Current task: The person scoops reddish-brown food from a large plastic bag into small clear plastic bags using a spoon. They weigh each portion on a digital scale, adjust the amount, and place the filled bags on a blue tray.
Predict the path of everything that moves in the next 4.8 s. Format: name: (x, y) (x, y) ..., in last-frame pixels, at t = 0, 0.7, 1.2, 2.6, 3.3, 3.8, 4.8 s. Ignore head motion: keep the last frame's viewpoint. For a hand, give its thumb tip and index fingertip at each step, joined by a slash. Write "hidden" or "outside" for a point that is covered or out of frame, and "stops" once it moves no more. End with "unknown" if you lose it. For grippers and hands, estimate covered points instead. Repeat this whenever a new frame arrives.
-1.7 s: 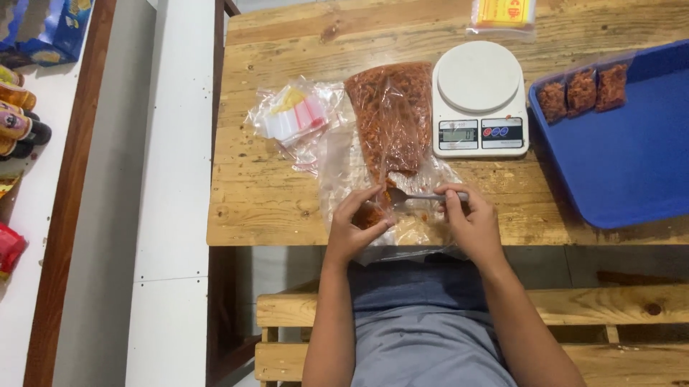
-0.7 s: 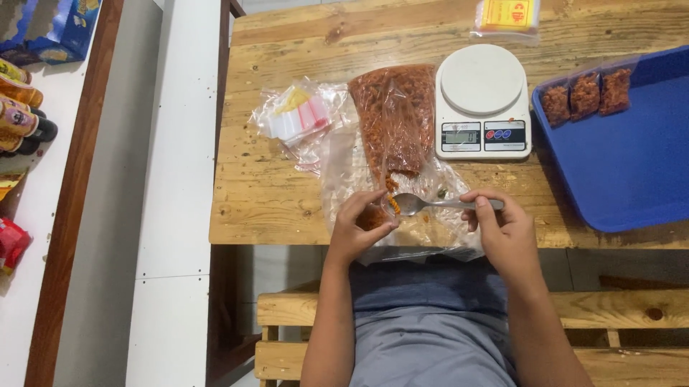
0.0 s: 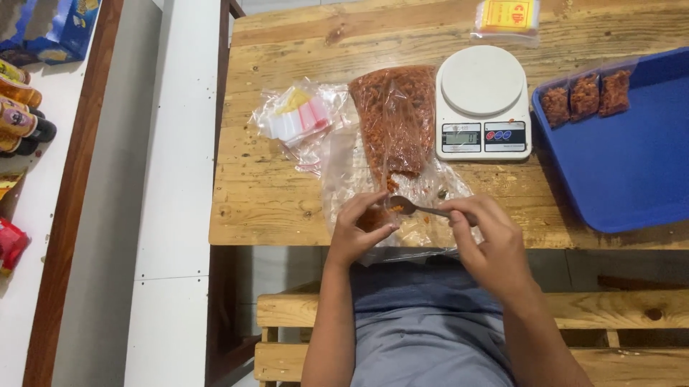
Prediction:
metal spoon: (431, 211) (444, 201) (428, 202) (423, 213) (432, 212) (433, 208) (423, 214)
small clear bag of reddish-brown food: (374, 216) (364, 208) (361, 209) (363, 213) (358, 212) (360, 212) (379, 216)
left hand: (399, 227)/(390, 193) (389, 214)/(369, 184) (388, 211)/(367, 183) (388, 216)/(373, 188) (382, 210)/(366, 185) (388, 215)/(371, 189) (403, 228)/(390, 193)
right hand: (456, 211)/(441, 205) (473, 198)/(460, 197) (458, 195)/(443, 195) (447, 208)/(436, 207) (459, 206)/(446, 205) (469, 204)/(453, 202) (432, 213)/(421, 208)

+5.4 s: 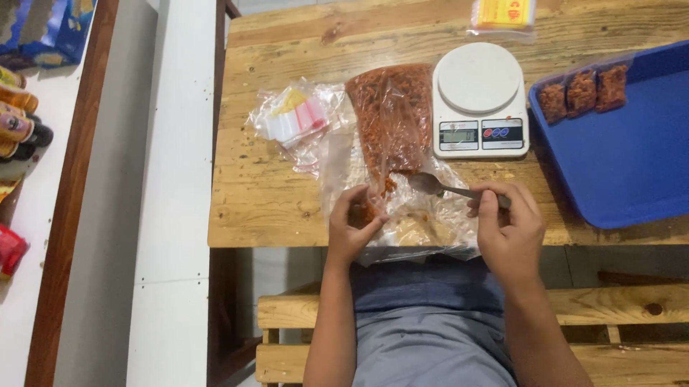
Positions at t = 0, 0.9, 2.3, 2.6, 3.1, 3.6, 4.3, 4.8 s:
metal spoon: (456, 190) (430, 196) (430, 205) (426, 209) (424, 200) (442, 193) (427, 210) (423, 210)
small clear bag of reddish-brown food: (363, 211) (366, 208) (373, 214) (372, 216) (363, 208) (365, 208) (376, 216) (378, 217)
left hand: (392, 219)/(369, 187) (390, 215)/(367, 184) (397, 223)/(383, 190) (399, 224)/(382, 190) (385, 211)/(360, 183) (389, 214)/(365, 183) (398, 225)/(382, 189) (398, 225)/(381, 187)
right hand: (488, 190)/(473, 191) (463, 191)/(450, 192) (457, 208)/(442, 206) (456, 211)/(442, 209) (450, 197)/(440, 199) (480, 190)/(466, 191) (450, 208)/(439, 210) (437, 210)/(425, 211)

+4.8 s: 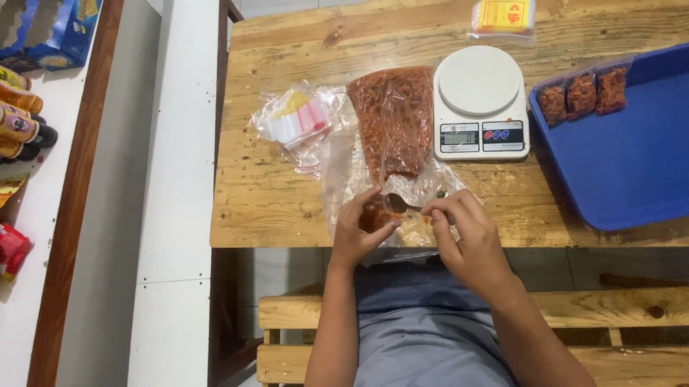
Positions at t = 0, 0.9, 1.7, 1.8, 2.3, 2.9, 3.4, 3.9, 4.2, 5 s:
metal spoon: (422, 210) (426, 212) (419, 188) (421, 187) (415, 199) stops
small clear bag of reddish-brown food: (378, 217) (372, 216) (362, 209) (362, 208) (392, 209) (395, 207) (398, 209) (405, 211) (397, 207) (401, 208)
left hand: (398, 225)/(381, 188) (398, 225)/(380, 187) (393, 221)/(356, 180) (393, 220)/(356, 180) (420, 217)/(394, 174) (415, 224)/(401, 198) (410, 218)/(398, 200) (399, 205)/(394, 196) (411, 220)/(389, 185) (419, 227)/(400, 178)
right hand: (436, 210)/(425, 210) (453, 208)/(438, 208) (442, 194)/(440, 186) (439, 197)/(442, 181) (404, 211)/(403, 199) (402, 204)/(399, 195) (407, 203)/(405, 193) (411, 201)/(408, 195) (403, 210)/(406, 199) (417, 198)/(421, 189)

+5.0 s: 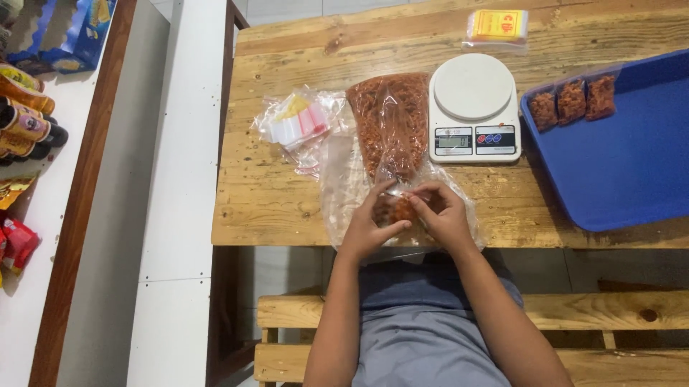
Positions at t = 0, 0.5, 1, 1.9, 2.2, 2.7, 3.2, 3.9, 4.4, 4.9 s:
small clear bag of reddish-brown food: (396, 207) (394, 206) (400, 211) (402, 209) (394, 202) (397, 204) (396, 204) (410, 215) (491, 181) (505, 105)
left hand: (413, 226)/(395, 179) (404, 220)/(394, 177) (413, 231)/(400, 183) (413, 229)/(404, 190) (402, 217)/(387, 177) (400, 214)/(389, 183) (398, 210)/(390, 185) (419, 232)/(414, 196) (461, 200)/(452, 176) (481, 109)/(488, 92)
right hand: (412, 199)/(416, 190) (408, 201)/(409, 190) (403, 203)/(404, 193) (412, 199)/(412, 192) (399, 214)/(404, 187) (398, 214)/(398, 199) (399, 210)/(402, 197) (416, 204)/(414, 196) (513, 177)/(512, 168) (512, 114)/(522, 106)

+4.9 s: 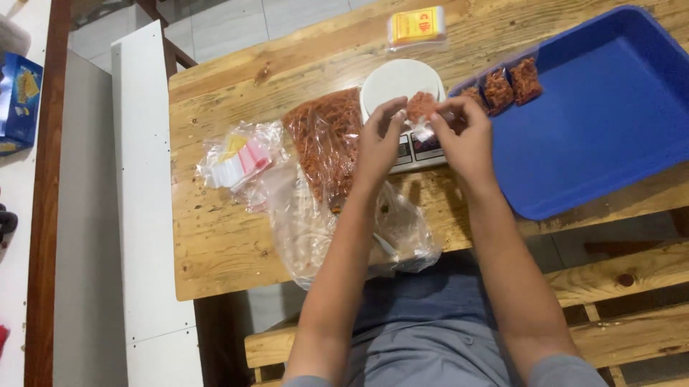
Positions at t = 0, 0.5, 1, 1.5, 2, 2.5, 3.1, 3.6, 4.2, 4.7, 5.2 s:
metal spoon: (371, 231) (371, 231) (371, 231) (371, 231) (371, 231) (371, 231) (371, 231) (362, 224) (365, 226) (368, 215) (367, 233)
small clear bag of reddish-brown food: (421, 110) (404, 98) (400, 104) (400, 104) (399, 106) (394, 169) (312, 265) (299, 244) (325, 306) (331, 307) (324, 294)
left hand: (401, 117)/(404, 99) (409, 106)/(413, 89) (426, 201)/(429, 189) (425, 200)/(429, 189) (348, 233)/(356, 229) (317, 259)/(307, 235) (352, 273)/(342, 237) (333, 245)/(311, 224) (359, 322)/(352, 289) (369, 323)/(360, 285) (365, 306)/(352, 273)
right hand: (431, 116)/(439, 107) (415, 117)/(412, 106) (420, 201)/(409, 187) (423, 201)/(413, 179) (416, 135)/(413, 122) (412, 155)/(409, 151) (337, 261)/(323, 255) (374, 243)/(384, 235) (372, 240)/(381, 236) (383, 224)/(369, 218) (385, 233)/(370, 235)

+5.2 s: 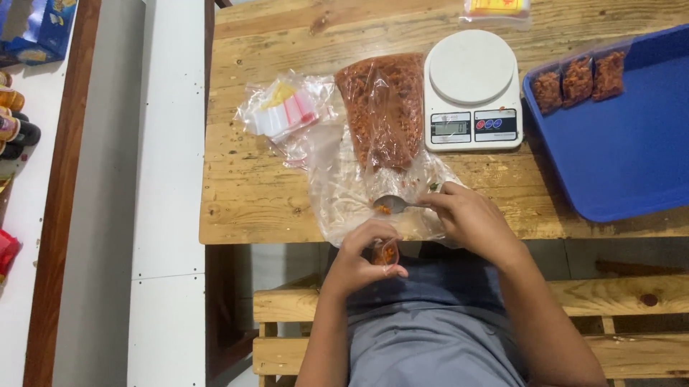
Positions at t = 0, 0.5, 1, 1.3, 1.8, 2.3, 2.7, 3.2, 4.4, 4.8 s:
metal spoon: (416, 204) (418, 205) (438, 197) (431, 196) (415, 199) (446, 188) (424, 180) (422, 185) (442, 196) (422, 209)
small clear bag of reddish-brown food: (384, 253) (384, 268) (355, 218) (374, 208) (375, 210) (360, 206) stops
left hand: (411, 274)/(402, 240) (406, 296)/(399, 254) (383, 227)/(363, 212) (404, 215)/(389, 188) (406, 223)/(390, 184) (398, 219)/(373, 185) stops
right hand: (436, 207)/(418, 206) (434, 206)/(419, 202) (467, 201)/(444, 194) (451, 201)/(442, 195) (425, 206)/(423, 203) (471, 186)/(466, 181) (439, 196)/(423, 190) (435, 198)/(423, 192) (470, 197)/(454, 197) (437, 220)/(427, 215)

